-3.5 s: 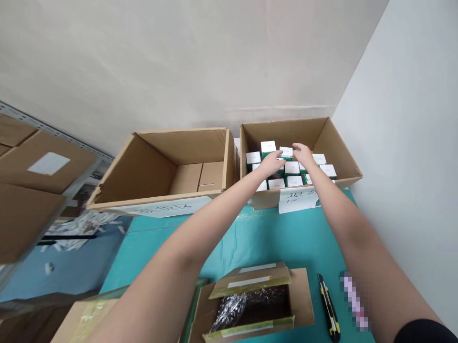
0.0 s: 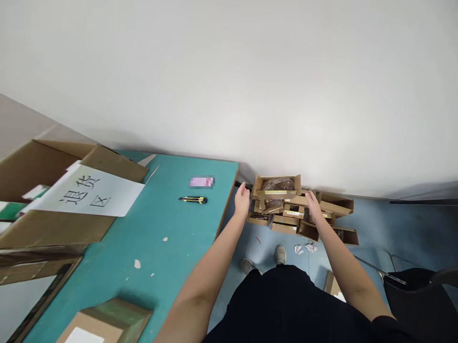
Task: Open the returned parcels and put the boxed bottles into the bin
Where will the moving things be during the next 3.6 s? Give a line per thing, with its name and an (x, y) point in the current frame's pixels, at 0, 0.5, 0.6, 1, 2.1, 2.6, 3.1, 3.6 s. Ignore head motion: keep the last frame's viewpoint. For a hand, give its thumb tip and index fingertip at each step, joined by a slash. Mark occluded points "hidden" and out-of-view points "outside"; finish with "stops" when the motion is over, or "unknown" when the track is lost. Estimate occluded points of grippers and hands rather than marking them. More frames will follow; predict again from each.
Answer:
small cardboard parcel with white labels: (104, 327) (104, 327) (104, 327) (104, 327) (104, 327) (121, 318) (155, 264) (155, 263)
left hand: (249, 190)/(246, 183) (245, 222)/(245, 216) (241, 231)/(241, 225) (182, 289)/(188, 280) outside (123, 336)/(134, 331) (140, 290)/(146, 287) (108, 297)/(135, 283)

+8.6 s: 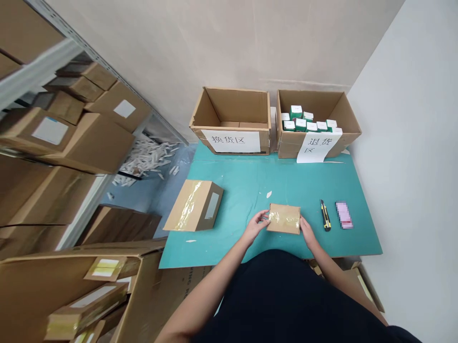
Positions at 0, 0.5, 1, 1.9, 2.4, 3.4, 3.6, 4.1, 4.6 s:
small cardboard parcel with white labels: (284, 218) (289, 218) (293, 219) (298, 220) (285, 214) (292, 220) (282, 220) stops
left hand: (269, 220)/(268, 211) (261, 216)/(261, 211) (265, 220)/(265, 217) (263, 217)/(264, 215) (262, 217)/(266, 216) (276, 220)/(277, 215) (266, 219)/(266, 216) stops

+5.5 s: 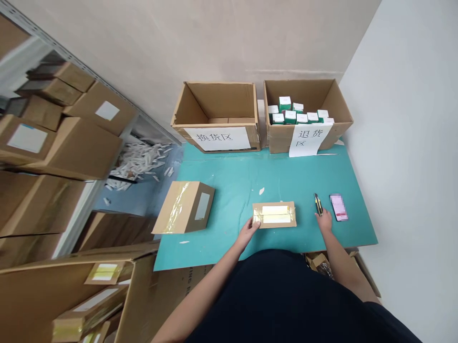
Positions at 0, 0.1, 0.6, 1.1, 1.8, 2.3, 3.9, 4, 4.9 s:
yellow and black utility knife: (319, 206) (319, 206) (314, 207) (275, 215) (270, 217) (269, 216) hidden (309, 215) (320, 219)
right hand: (316, 212)/(321, 208) (316, 213)/(321, 209) (309, 211)/(312, 206) (286, 218)/(276, 209) (279, 217)/(268, 215) (281, 216)/(268, 217) unknown

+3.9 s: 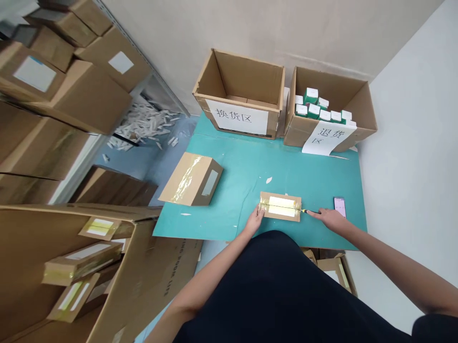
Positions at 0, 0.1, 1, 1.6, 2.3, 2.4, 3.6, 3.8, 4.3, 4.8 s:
yellow and black utility knife: hidden (315, 213) (324, 218) (309, 217) (308, 218) (308, 218) (309, 225) (311, 225) (309, 226) (304, 229)

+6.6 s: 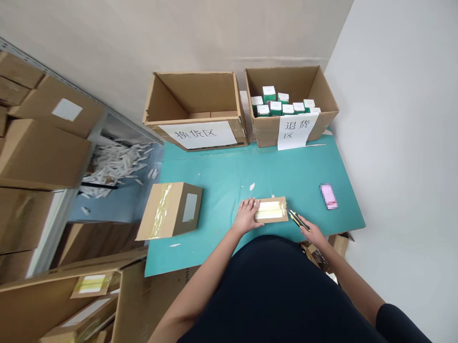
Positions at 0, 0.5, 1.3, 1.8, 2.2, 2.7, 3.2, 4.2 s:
yellow and black utility knife: (298, 221) (300, 226) (295, 210) (277, 181) (296, 208) (290, 196) (298, 214) (296, 217)
left hand: (263, 224)/(260, 201) (262, 224)/(260, 201) (263, 213)/(257, 199) (264, 215)/(262, 202) (255, 206)/(255, 192) (256, 220)/(253, 201) (257, 226)/(260, 200) (259, 223)/(259, 200)
right hand: (300, 226)/(297, 216) (302, 233)/(299, 221) (295, 210)/(295, 211) (277, 183)/(278, 183) (294, 207)/(294, 209) (289, 197)/(290, 196) (297, 221)/(297, 210) (296, 221)/(295, 212)

